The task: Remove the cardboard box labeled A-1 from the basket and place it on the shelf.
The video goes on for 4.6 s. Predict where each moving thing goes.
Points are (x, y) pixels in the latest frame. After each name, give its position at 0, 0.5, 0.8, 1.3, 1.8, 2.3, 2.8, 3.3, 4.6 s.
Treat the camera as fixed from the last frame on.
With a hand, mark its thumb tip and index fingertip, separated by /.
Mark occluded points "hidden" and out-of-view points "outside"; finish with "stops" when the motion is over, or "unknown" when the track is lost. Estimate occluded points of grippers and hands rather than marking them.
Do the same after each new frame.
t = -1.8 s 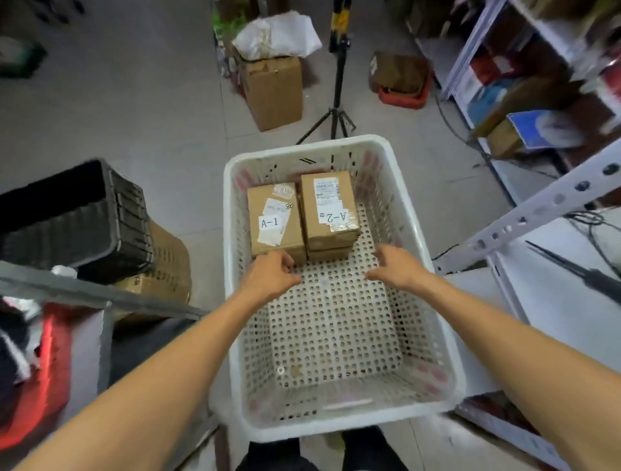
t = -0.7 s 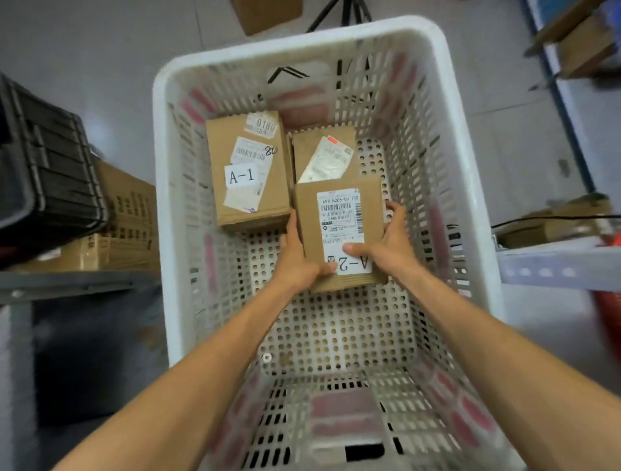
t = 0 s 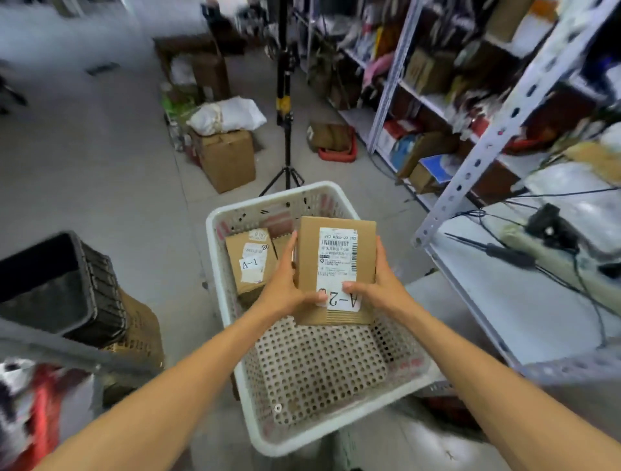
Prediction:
cardboard box labeled A-2: (336, 270) (421, 426) outside hidden hidden hidden hidden hidden hidden
left hand: (332, 299)/(297, 232) (399, 433)/(351, 319) outside outside unknown
right hand: (344, 290)/(374, 237) (416, 412)/(466, 321) outside outside unknown

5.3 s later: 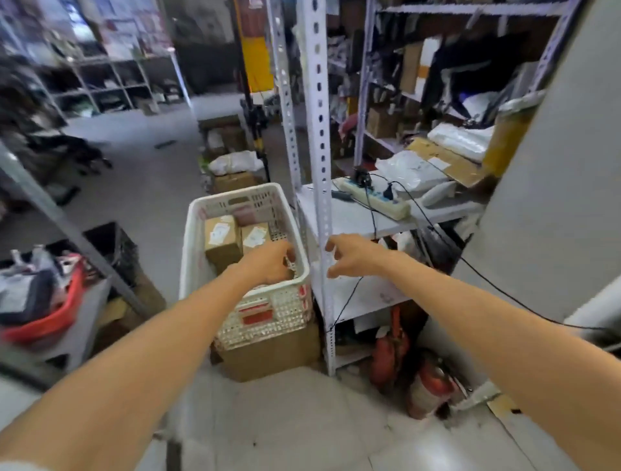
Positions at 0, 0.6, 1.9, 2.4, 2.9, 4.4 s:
A-1 cardboard box with handwritten 80: (221, 236) (221, 236) (221, 236) (214, 219) (231, 225) (83, 130)
left hand: (290, 274)/(292, 260) (172, 261)/(175, 252) (204, 231)/(204, 224) (226, 235)/(208, 235) (234, 247)/(224, 234) (179, 175)/(158, 137)
right hand: (326, 271)/(327, 250) (216, 266)/(224, 250) (228, 228)/(234, 224) (226, 238)/(237, 232) (236, 247)/(253, 233) (181, 187)/(215, 135)

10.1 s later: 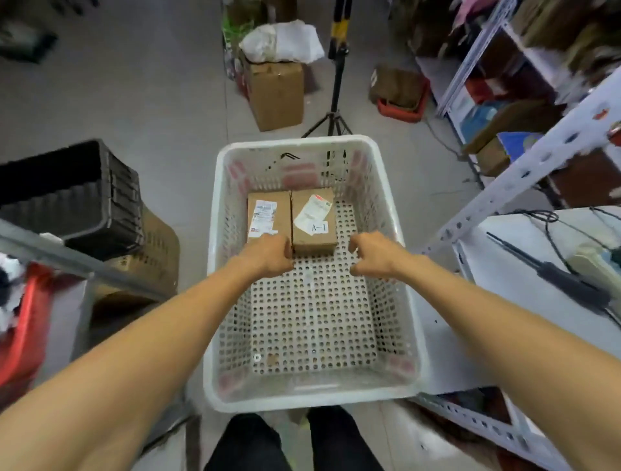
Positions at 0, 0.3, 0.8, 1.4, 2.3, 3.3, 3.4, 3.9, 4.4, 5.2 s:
A-1 cardboard box with red-marked slanted label: (313, 220) (313, 220) (313, 219) (316, 290) (309, 238) outside outside hidden hidden hidden
left hand: (288, 263)/(286, 258) (285, 264)/(284, 256) (299, 269)/(294, 260) (313, 295)/(294, 270) (294, 254)/(281, 193) outside outside unknown
right hand: (355, 266)/(353, 250) (332, 264)/(335, 246) (316, 229)/(333, 217) (318, 307)/(339, 282) (307, 268)/(354, 216) outside outside unknown

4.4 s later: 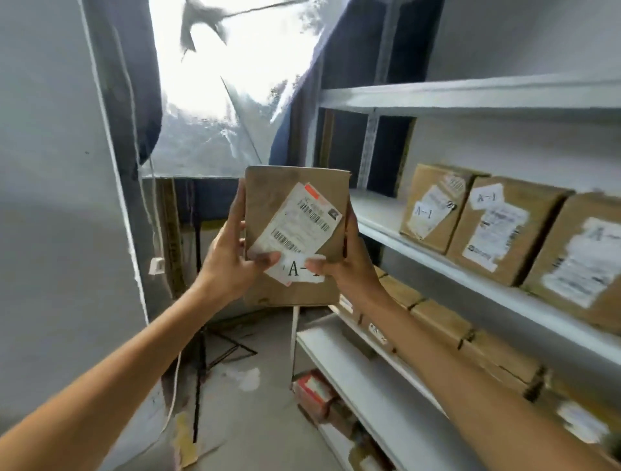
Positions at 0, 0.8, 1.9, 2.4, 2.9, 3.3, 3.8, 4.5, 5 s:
A-1 cardboard box with red-marked slanted label: (296, 236) (350, 167) (358, 168) (370, 171) (370, 181) (370, 181) hidden hidden hidden
left hand: (277, 253)/(241, 180) (343, 193)/(335, 149) (367, 196)/(369, 168) (375, 202)/(379, 174) (306, 221)/(309, 217) (251, 245)/(247, 241) (111, 409)/(94, 410) unknown
right hand: (305, 268)/(340, 200) (360, 206)/(389, 171) (375, 205)/(398, 178) (377, 216)/(377, 207) (319, 215)/(318, 210) (270, 245)/(267, 238) (158, 365)/(136, 356) unknown

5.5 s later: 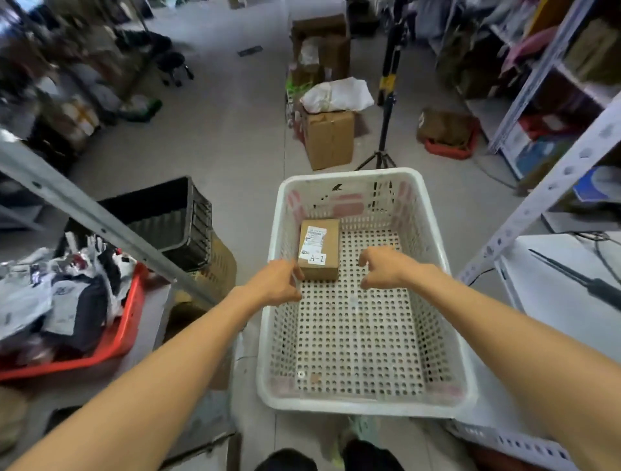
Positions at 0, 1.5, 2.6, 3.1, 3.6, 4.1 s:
A-1 cardboard box with straight white shipping label: (318, 249) (332, 263) (353, 258) (380, 156) (432, 251) outside
left hand: (303, 295)/(302, 277) (315, 282)/(313, 269) (345, 272)/(318, 229) (348, 181)/(318, 85) (383, 333)/(337, 147) outside
right hand: (363, 283)/(365, 266) (334, 275)/(348, 260) (355, 275)/(374, 230) (368, 188)/(455, 95) (430, 365)/outside unknown

